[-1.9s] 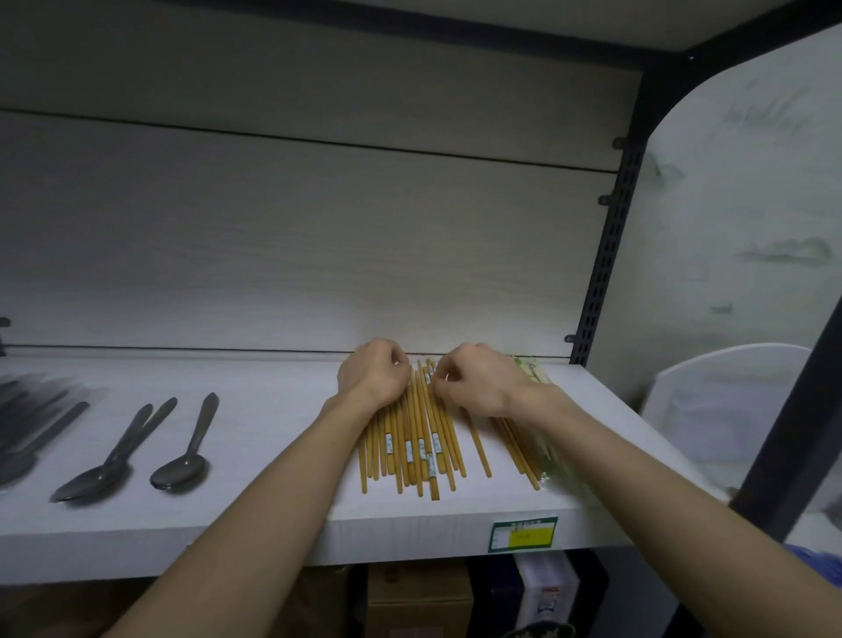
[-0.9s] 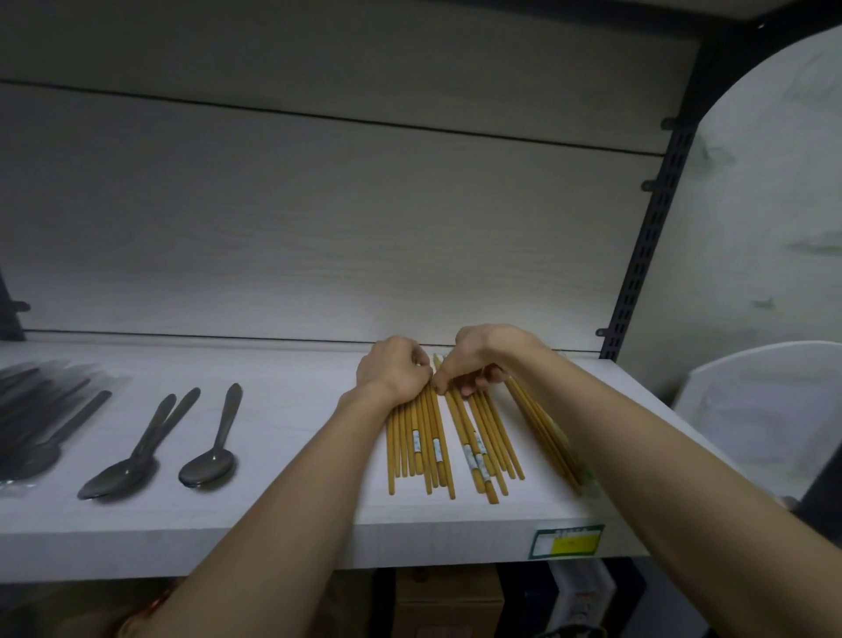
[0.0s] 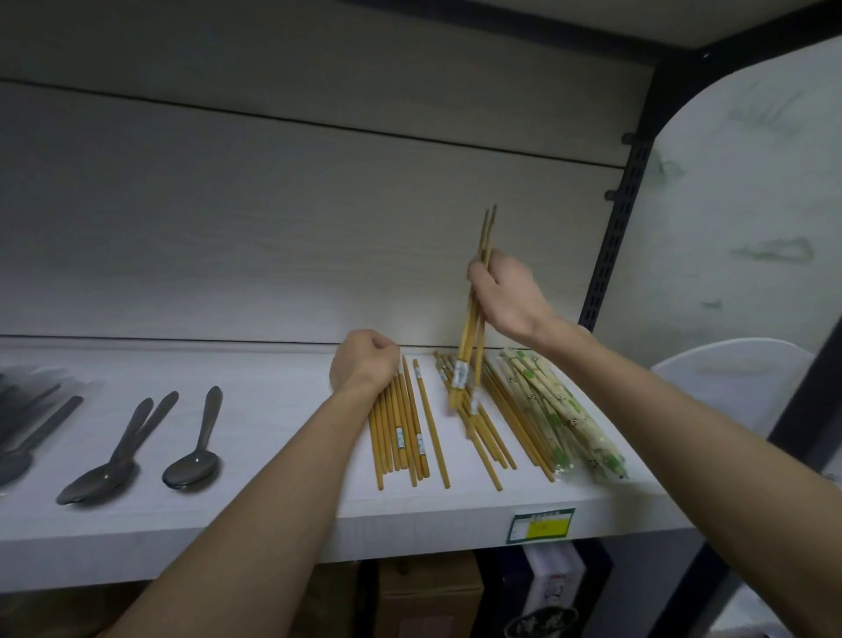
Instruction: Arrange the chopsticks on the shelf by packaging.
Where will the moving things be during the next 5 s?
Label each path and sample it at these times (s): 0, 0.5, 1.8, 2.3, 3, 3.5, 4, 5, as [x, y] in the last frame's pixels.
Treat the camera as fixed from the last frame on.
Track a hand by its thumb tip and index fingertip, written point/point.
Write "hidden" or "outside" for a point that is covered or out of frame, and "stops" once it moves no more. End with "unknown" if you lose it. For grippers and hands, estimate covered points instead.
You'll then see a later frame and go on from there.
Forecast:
pile of unwrapped wooden chopsticks: [396, 424] [397, 420] [391, 421] [383, 423] [379, 418] [363, 421] [366, 416] [453, 413]
small bunch of wooden chopsticks: [475, 316] [492, 390] hidden hidden hidden hidden hidden hidden
single wooden chopstick: [416, 421] [416, 421] [419, 418] [437, 355] hidden hidden hidden hidden
single wooden chopstick: [397, 416] [397, 416] [397, 416] [397, 416] [397, 416] [393, 411] [430, 349] hidden
left hand: [383, 343]/[394, 350] [391, 347]/[398, 352] [381, 378]/[388, 353] [374, 373]/[382, 351] [363, 353]/[371, 345] [365, 364]/[364, 362] [366, 363]/[367, 364] [420, 376]/[397, 382]
right hand: [474, 261]/[480, 287] [442, 350]/[442, 350] [403, 391]/[421, 394] [426, 323]/[433, 340] [415, 369]/[395, 363] [383, 395]/[403, 393] [423, 328]/[425, 341] [511, 385]/[514, 387]

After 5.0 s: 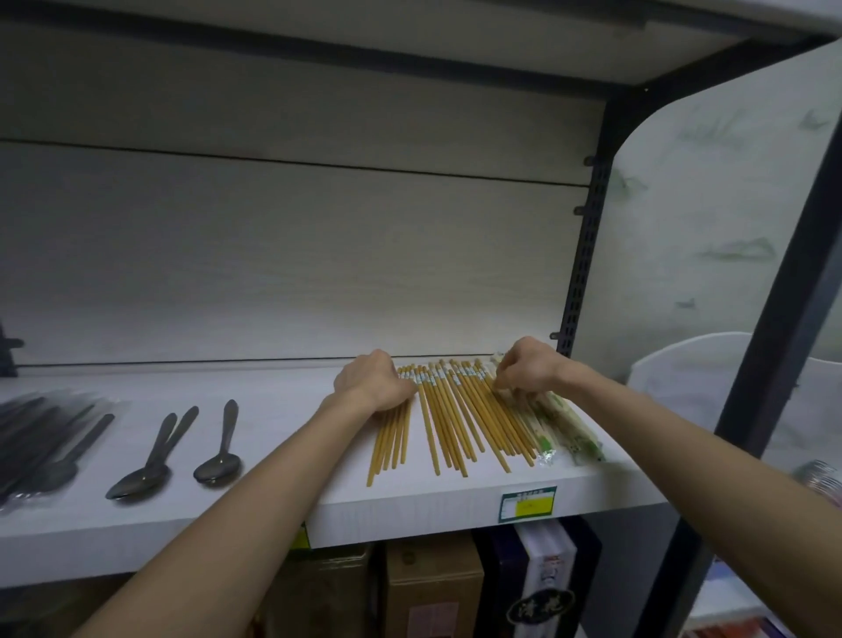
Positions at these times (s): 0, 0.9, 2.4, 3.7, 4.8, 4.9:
pile of unwrapped wooden chopsticks: [447, 414] [437, 419] [430, 419] [440, 419] [434, 406] [434, 406]
left hand: [415, 381]/[396, 388] [418, 378]/[395, 368] [442, 417]/[433, 389] [448, 424]/[436, 393] [540, 428]/[520, 396] [543, 426]/[524, 392]
right hand: [498, 385]/[502, 387] [446, 387]/[473, 386] [447, 407]/[448, 397] [452, 412]/[461, 389] [529, 399]/[540, 392] [532, 397]/[535, 395]

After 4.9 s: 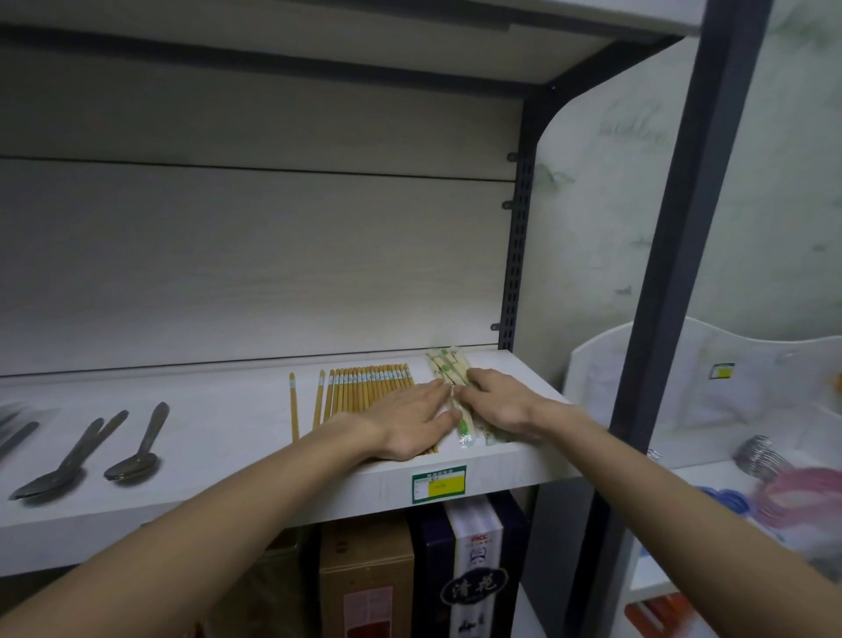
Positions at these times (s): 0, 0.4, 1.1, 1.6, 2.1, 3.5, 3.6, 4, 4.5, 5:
green-printed wrapped chopsticks: [463, 392] [466, 394] [476, 397] [474, 396] [469, 398] [474, 396] stops
left hand: [462, 410]/[452, 380] [466, 409]/[450, 395] [464, 391]/[456, 387] [465, 394]/[449, 377] [447, 392]/[442, 385] [471, 401]/[465, 377] [469, 403]/[458, 388] [490, 398]/[475, 385] [496, 394]/[478, 379] [493, 392]/[470, 391]
right hand: [458, 384]/[467, 383] [464, 385]/[476, 383] [463, 386]/[470, 394] [483, 382]/[480, 389] [479, 388]/[480, 390] [484, 387]/[475, 379] [490, 387]/[480, 377] [491, 386]/[483, 378] [507, 384]/[488, 383] [502, 375]/[484, 370]

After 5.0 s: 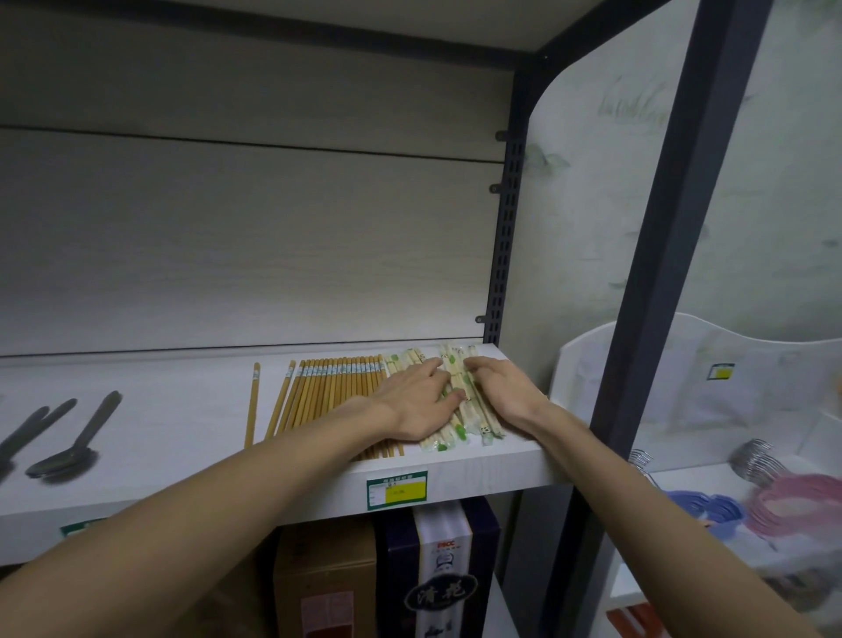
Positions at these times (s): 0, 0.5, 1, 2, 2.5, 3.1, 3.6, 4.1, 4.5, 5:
left hand: [468, 389]/[446, 387] [466, 388]/[450, 384] [464, 395]/[449, 367] [475, 399]/[464, 385] [466, 390]/[431, 359] [461, 404]/[440, 373] [462, 404]/[447, 376] [467, 408]/[449, 392] [469, 411]/[453, 380] [460, 408]/[438, 377]
right hand: [480, 372]/[463, 365] [470, 374]/[462, 375] [465, 376]/[462, 368] [486, 380]/[473, 381] [474, 375]/[471, 367] [451, 389]/[448, 370] [454, 384]/[449, 366] [452, 389]/[446, 393] [459, 394]/[451, 382] [456, 395]/[456, 376]

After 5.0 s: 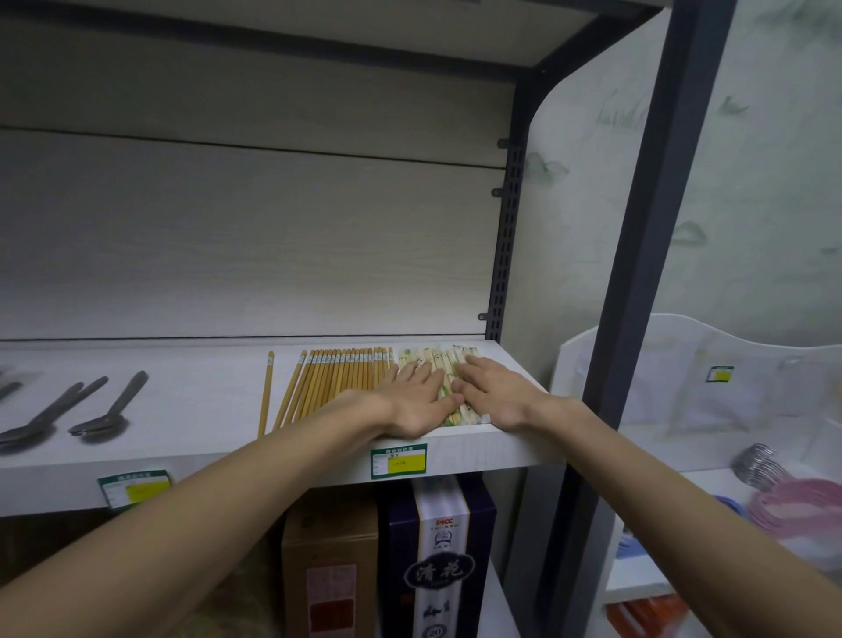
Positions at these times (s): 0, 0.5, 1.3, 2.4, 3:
pile of unwrapped wooden chopsticks: [342, 383] [342, 383] [341, 392] [374, 392] [359, 379]
left hand: [459, 392]/[440, 366] [460, 389]/[435, 366] [330, 380]/[301, 357] [384, 365]/[367, 342] [454, 385]/[444, 359]
right hand: [457, 382]/[458, 366] [466, 370]/[474, 388] [351, 370]/[378, 389] [415, 349]/[430, 349] [457, 365]/[457, 351]

